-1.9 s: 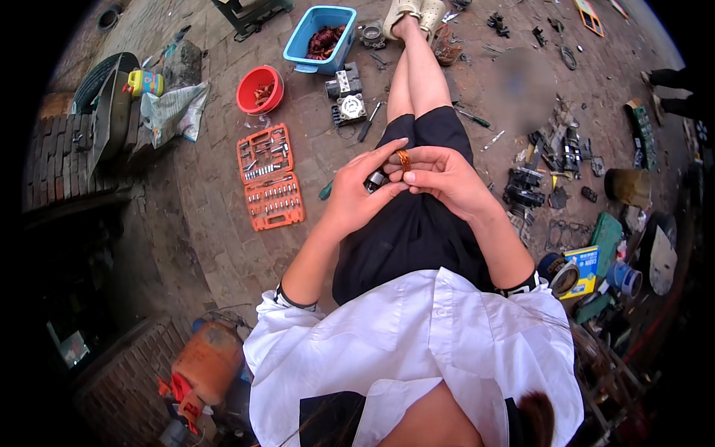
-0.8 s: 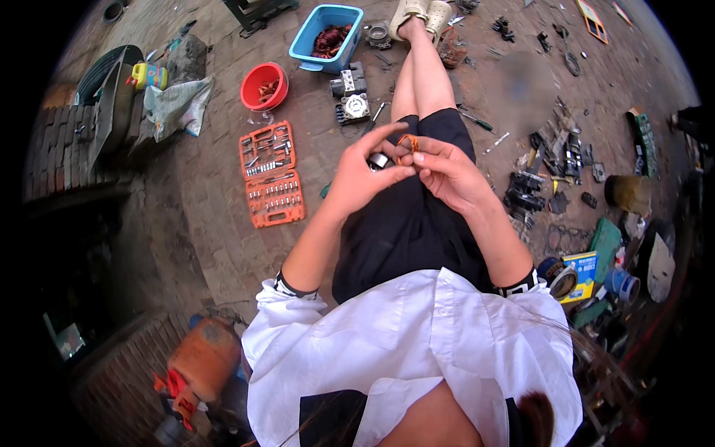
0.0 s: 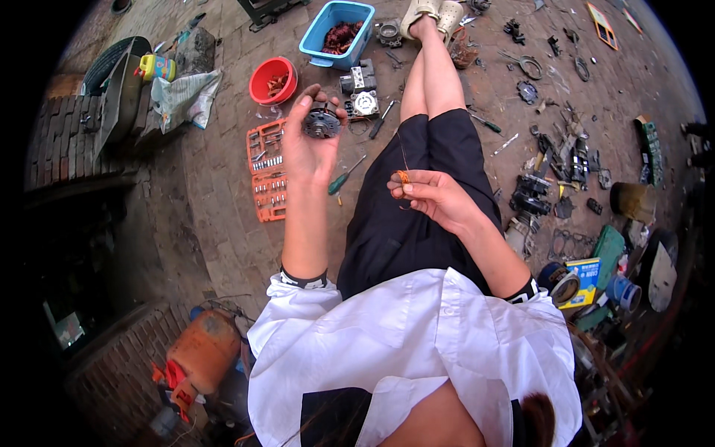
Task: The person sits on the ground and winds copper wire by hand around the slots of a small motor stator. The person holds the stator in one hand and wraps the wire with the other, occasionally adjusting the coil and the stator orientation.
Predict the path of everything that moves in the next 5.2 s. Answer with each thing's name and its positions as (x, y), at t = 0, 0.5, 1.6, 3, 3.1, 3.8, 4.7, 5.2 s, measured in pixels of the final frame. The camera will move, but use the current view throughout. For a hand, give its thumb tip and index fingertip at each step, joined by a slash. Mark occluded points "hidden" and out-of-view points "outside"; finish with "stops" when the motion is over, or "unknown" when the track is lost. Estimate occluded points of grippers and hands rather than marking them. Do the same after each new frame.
small round motor stator: (321, 122) (306, 124) (298, 128) (381, 174) (388, 173) (381, 174) (400, 157) (399, 160)
coil of copper wire: (403, 181) (404, 179) (402, 195) (476, 112) (481, 108) (469, 123) (480, 121) (430, 146)
left hand: (304, 100)/(316, 88) (287, 105)/(291, 96) (280, 110)/(282, 107) (383, 156)/(383, 148) (391, 161)/(391, 151) (386, 163)/(391, 145) (408, 140)/(414, 130) (418, 171)/(410, 133)
right hand: (408, 187)/(394, 179) (416, 183)/(400, 169) (418, 189)/(396, 189) (492, 110)/(481, 99) (494, 108)/(485, 98) (465, 130)/(465, 121) (490, 138)/(477, 120) (438, 161)/(436, 149)

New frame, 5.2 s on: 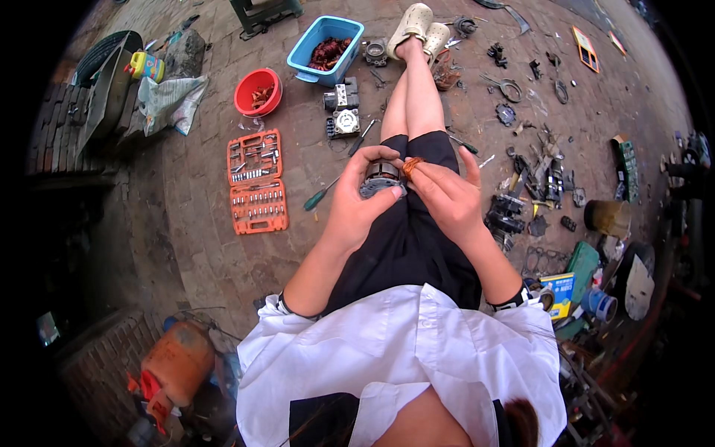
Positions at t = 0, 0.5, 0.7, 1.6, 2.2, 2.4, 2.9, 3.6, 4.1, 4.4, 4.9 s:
small round motor stator: (381, 180) (389, 191) (386, 194) (406, 193) (401, 193) (387, 175) (397, 188) (405, 193) (403, 190) (391, 190) (407, 200)
coil of copper wire: (411, 168) (414, 169) (411, 183) (432, 184) (446, 192) (423, 223) (426, 219) (445, 213) (442, 212) (450, 203) (445, 150)
left hand: (399, 191)/(393, 154) (402, 210)/(392, 169) (397, 211)/(390, 174) (410, 208)/(414, 170) (400, 207)/(405, 165) (399, 191)/(392, 154) (414, 206)/(402, 168) (399, 201)/(409, 170) (410, 206)/(405, 169) (396, 207)/(394, 168) (408, 218)/(414, 182)
right hand: (419, 182)/(417, 170) (424, 183)/(420, 173) (421, 192)/(418, 184) (439, 188)/(429, 187) (452, 196)/(440, 196) (434, 225)/(424, 228) (434, 220)/(423, 226) (456, 213)/(440, 218) (454, 215)/(439, 217) (464, 202)/(449, 205) (451, 154)/(439, 150)

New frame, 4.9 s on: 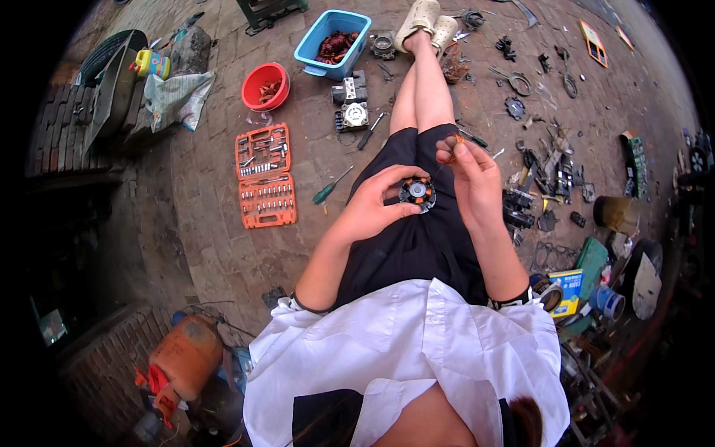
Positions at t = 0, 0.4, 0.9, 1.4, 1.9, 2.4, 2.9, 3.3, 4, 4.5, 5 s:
small round motor stator: (417, 193) (408, 186) (407, 188) (401, 186) (404, 176) (404, 175) (408, 176) (418, 179) (418, 178) (412, 186) (406, 188)
coil of copper wire: (455, 143) (428, 165) (422, 168) (415, 164) (419, 163) (419, 158) (424, 166) (432, 170) (437, 173) (434, 180) (430, 180)
left hand: (418, 211)/(423, 175) (413, 205)/(413, 168) (410, 206)/(411, 168) (405, 203)/(406, 166) (407, 192)/(403, 158) (396, 177)/(405, 156) (397, 169)/(413, 159) (419, 181)/(416, 160) (403, 162)/(425, 156) (396, 162)/(425, 176) (390, 164)/(417, 173)
right hand: (461, 147)/(448, 142) (432, 174)/(432, 166) (433, 180)/(427, 171) (427, 174)/(421, 164) (432, 171)/(425, 163) (432, 167)/(428, 163) (435, 173)/(433, 169) (447, 179)/(447, 178) (446, 180)/(447, 177) (441, 188)/(442, 186) (436, 190)/(442, 190)

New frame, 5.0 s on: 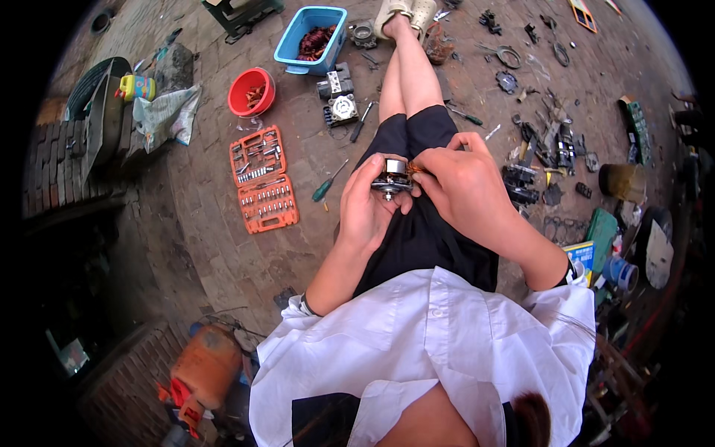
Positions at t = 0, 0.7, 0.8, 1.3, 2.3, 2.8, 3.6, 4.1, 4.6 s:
small round motor stator: (392, 178) (382, 174) (383, 169) (381, 164) (398, 186) (405, 194) (393, 181) (397, 181) (396, 189)
coil of copper wire: (414, 168) (397, 164) (398, 159) (409, 175) (423, 206) (447, 188) (427, 179) (426, 191) (439, 189)
left hand: (372, 156)/(402, 161) (367, 161)/(379, 154) (365, 156)/(378, 150) (385, 157)/(381, 142) (396, 190)/(397, 159) (408, 209)/(406, 167) (393, 191)/(394, 158) (395, 191)/(400, 158) (413, 206)/(409, 163)
right hand: (423, 176)/(429, 177) (404, 168)/(407, 166) (405, 163)/(409, 159) (415, 181)/(422, 181) (427, 214)/(426, 217) (457, 187)/(439, 190) (449, 184)/(421, 171) (441, 197)/(423, 191) (458, 183)/(436, 182)

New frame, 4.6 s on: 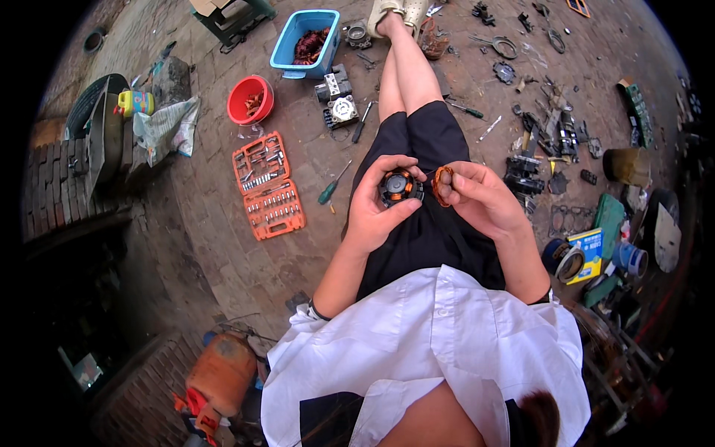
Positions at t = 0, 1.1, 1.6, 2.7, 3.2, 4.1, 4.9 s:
small round motor stator: (400, 188) (392, 183) (407, 180) (382, 190) (385, 190) (393, 173) (386, 192)
coil of copper wire: (442, 186) (448, 212) (428, 232) (399, 265) (397, 251) (409, 236) (460, 139)
left hand: (418, 204)/(411, 161) (362, 167)/(406, 153) (387, 164)/(413, 154) (345, 185)/(391, 164) (356, 185)/(396, 165) (372, 157)/(399, 147) (382, 190)/(402, 169)
right hand: (462, 178)/(439, 179) (457, 216)/(444, 217) (441, 241)/(431, 238) (416, 271)/(413, 266) (419, 258)/(416, 255) (424, 247)/(420, 238) (479, 132)/(454, 129)

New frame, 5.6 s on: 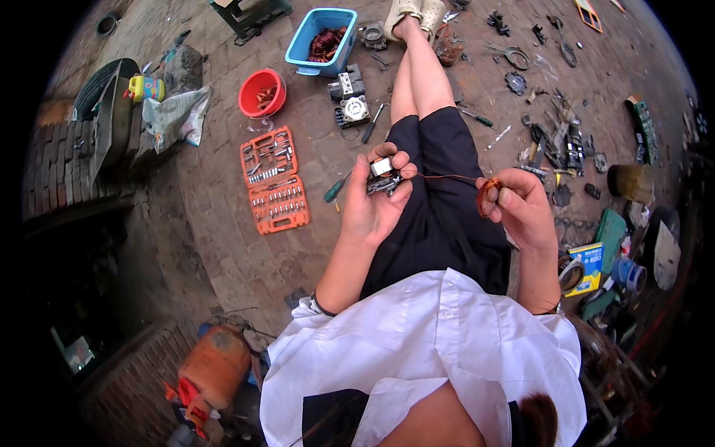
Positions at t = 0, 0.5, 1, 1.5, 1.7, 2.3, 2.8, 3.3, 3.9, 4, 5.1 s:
small round motor stator: (383, 175) (413, 176) (419, 185) (411, 192) (379, 174) (405, 167) (386, 173) (379, 172) (385, 167) (374, 173) (399, 163)
coil of copper wire: (488, 194) (442, 251) (401, 286) (508, 98) (523, 128) (486, 202) (534, 48) (557, 108) (600, 200) (602, 175) (550, 236)
left hand: (356, 155)/(390, 148) (402, 160)/(417, 153) (413, 161)/(427, 166) (403, 177)/(426, 170) (351, 159)/(392, 146) (401, 171)/(392, 146) (357, 172)/(386, 141) (346, 146)/(396, 141) (348, 158)/(397, 140) (338, 156)/(395, 144) (401, 153)/(404, 143)
right hand: (502, 198)/(486, 198) (456, 263)/(447, 255) (416, 291)/(405, 285) (535, 104)/(513, 93) (544, 131)/(527, 120) (510, 222)/(485, 209) (574, 62)/(554, 42) (574, 123)/(565, 104) (616, 206)/(600, 196) (616, 184)/(605, 171) (590, 260)/(550, 236)

